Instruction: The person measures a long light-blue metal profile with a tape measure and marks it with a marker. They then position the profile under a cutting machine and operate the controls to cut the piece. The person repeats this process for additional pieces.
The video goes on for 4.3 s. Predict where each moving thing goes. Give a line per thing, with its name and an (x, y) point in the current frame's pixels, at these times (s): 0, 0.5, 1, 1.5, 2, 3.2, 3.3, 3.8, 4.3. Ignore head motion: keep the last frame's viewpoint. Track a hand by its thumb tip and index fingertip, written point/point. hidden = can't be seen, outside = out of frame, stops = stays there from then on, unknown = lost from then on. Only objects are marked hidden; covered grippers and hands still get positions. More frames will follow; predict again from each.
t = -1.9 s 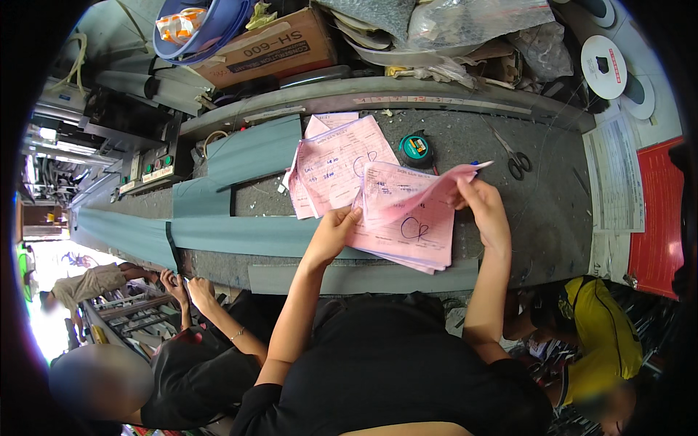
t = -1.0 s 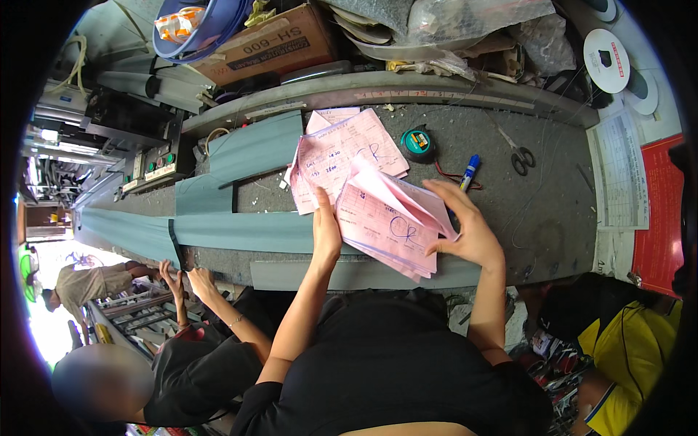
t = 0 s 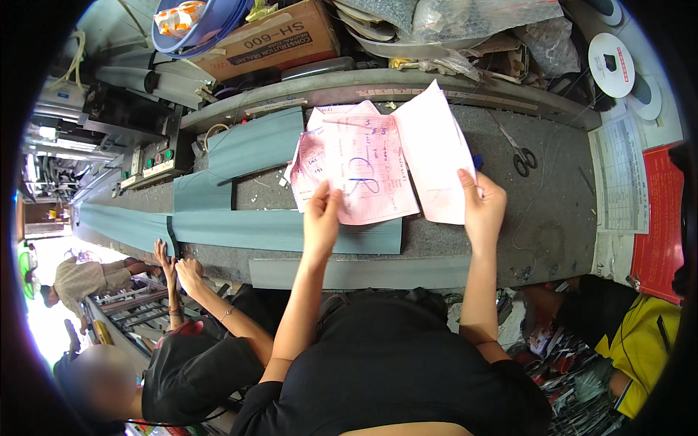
stapled pink order forms: (404, 163) (377, 167) (381, 168) (387, 168) (404, 166) (389, 156) (391, 156) (389, 156) (384, 157)
left hand: (342, 191)/(339, 180) (380, 204)/(382, 188) (375, 202)/(381, 192) (359, 196)/(369, 200) (322, 190)/(332, 188) (397, 232)/(402, 233) stops
right hand: (459, 172)/(454, 171) (398, 188)/(397, 190) (405, 182)/(405, 197) (424, 184)/(423, 180) (487, 166)/(483, 165) (459, 100)/(448, 83) (459, 101)/(447, 83) (451, 103)/(442, 86) (447, 105)/(437, 89)

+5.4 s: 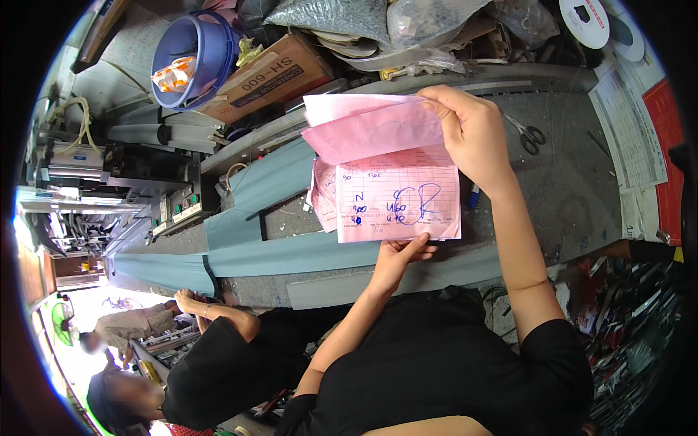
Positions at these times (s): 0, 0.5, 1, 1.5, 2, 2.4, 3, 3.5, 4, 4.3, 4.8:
stapled pink order forms: (393, 169) (393, 173) (392, 173) (391, 175) (390, 175) (387, 176) (382, 188) (366, 161) (221, 74) (166, 6) hidden
crumpled stack of pink forms: (324, 191) (324, 191) (324, 191) (324, 191) (324, 191) (324, 191) (324, 191) (363, 180) hidden hidden hidden
left hand: (422, 236)/(428, 235) (423, 236)/(427, 235) (422, 236)/(428, 236) (423, 237)/(428, 236) (422, 236)/(427, 236) (420, 236)/(425, 236) (401, 233)/(410, 239) (366, 188)/(352, 181) (214, 260)/(201, 262) (251, 293)/(245, 289) (274, 286)/(270, 278)
right hand: (433, 103)/(424, 93) (434, 108)/(422, 98) (427, 111)/(419, 101) (427, 112)/(419, 102) (426, 113)/(416, 104) (423, 112)/(415, 103) (392, 218)/(391, 215) (392, 201)/(385, 189) (286, 66)/(247, 66) outside/(191, 0) (244, 49)/(253, 29)

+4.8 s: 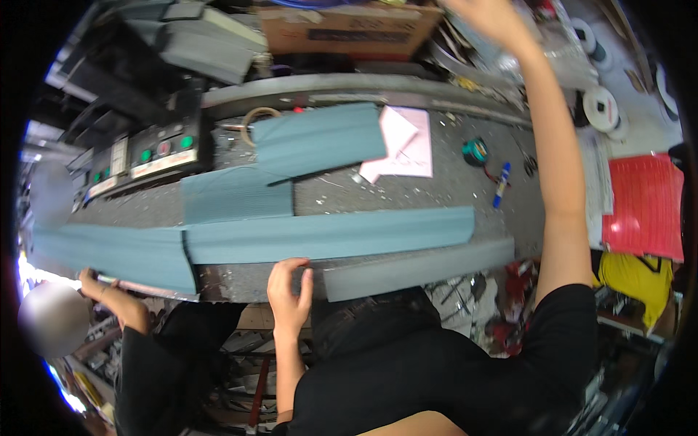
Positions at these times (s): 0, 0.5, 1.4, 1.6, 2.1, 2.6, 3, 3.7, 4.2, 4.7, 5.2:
gray metal profile: (423, 269) (403, 264) (67, 182) (53, 157) (71, 135) (106, 127) (119, 125) stops
left hand: (306, 275)/(303, 265) (342, 295)/(334, 267) (52, 189)/(61, 176) (47, 165)/(51, 152) (66, 139)/(69, 136) (100, 143)/(88, 138) (95, 156)/(89, 140) (92, 151)/(87, 142) (96, 149)/(93, 142) stops
right hand: outside (477, 274)/(476, 243) (144, 169)/(97, 162) (101, 136)/(73, 141) (113, 115)/(95, 114) (132, 186)/(118, 182) (168, 226)/(157, 222) (124, 212)/(118, 198) (117, 195)/(115, 171) stops

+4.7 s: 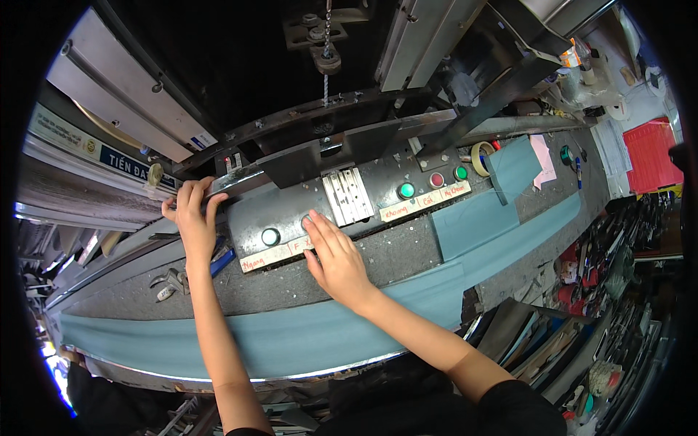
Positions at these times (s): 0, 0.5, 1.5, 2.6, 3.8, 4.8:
gray metal profile: (327, 147) (327, 145) (315, 156) stops
left hand: (222, 193)/(209, 183) (225, 194)/(211, 179) (249, 330)/(236, 319) (308, 354)/(300, 341) (361, 370)/(356, 364) (317, 378)/(332, 358)
right hand: (308, 252)/(309, 220) (309, 250)/(308, 220) (300, 246)/(296, 217) (314, 233)/(311, 212) (428, 194)/(434, 169) (321, 235)/(309, 214)

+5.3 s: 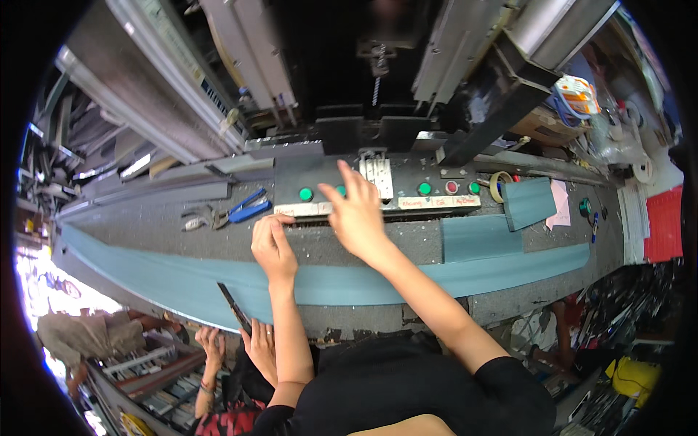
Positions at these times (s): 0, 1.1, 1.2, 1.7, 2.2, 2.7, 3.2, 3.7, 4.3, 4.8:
gray metal profile: (360, 142) (290, 139) (261, 142) (193, 235) (523, 335) (547, 312) (549, 274) (553, 270) stops
long light-blue strip: (344, 284) (344, 284) (344, 284) (344, 284) (344, 284) (490, 263) (516, 246) outside stops
left hand: (276, 219)/(287, 223) (229, 161)/(217, 149) (201, 157)/(193, 145) (76, 238)/(73, 212) (466, 345)/(449, 320) (545, 273)/(562, 245) (545, 252)/(558, 222) (571, 281)/(567, 263) (576, 308)/(579, 300) outside
right hand: (343, 209)/(335, 186) (513, 128)/(523, 115) (511, 166)/(520, 152) (464, 265)/(466, 246) (559, 347)/(555, 317) (582, 305)/(575, 301) (575, 270)/(564, 271) (580, 281)/(576, 291) (672, 303)/(673, 308) (592, 412)/(580, 418)

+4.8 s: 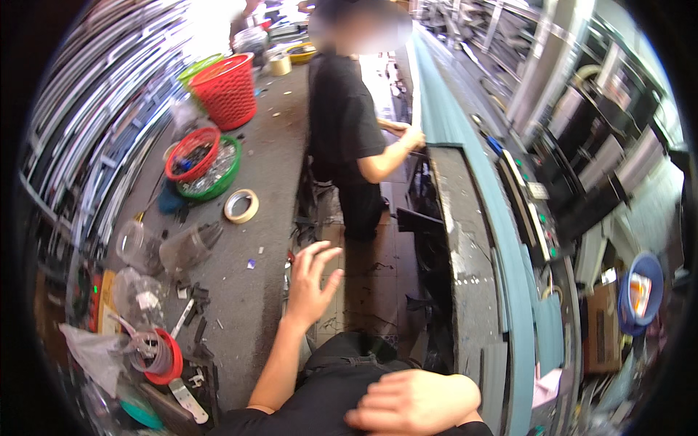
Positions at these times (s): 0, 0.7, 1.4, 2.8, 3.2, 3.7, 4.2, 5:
left hand: (341, 277)/(337, 255) (321, 424)/(408, 295) (413, 431)/(432, 246) (235, 435)/(369, 368) (322, 283)/(316, 281) (282, 271)/(313, 269) (326, 294)/(327, 289) (329, 291)/(331, 301)
right hand: outside/(358, 416) (339, 355)/(313, 340) (363, 347)/(336, 330) (349, 350)/(335, 332) (348, 350)/(343, 326) (346, 349)/(342, 327) (367, 333)/(371, 317) (362, 322)/(365, 306)

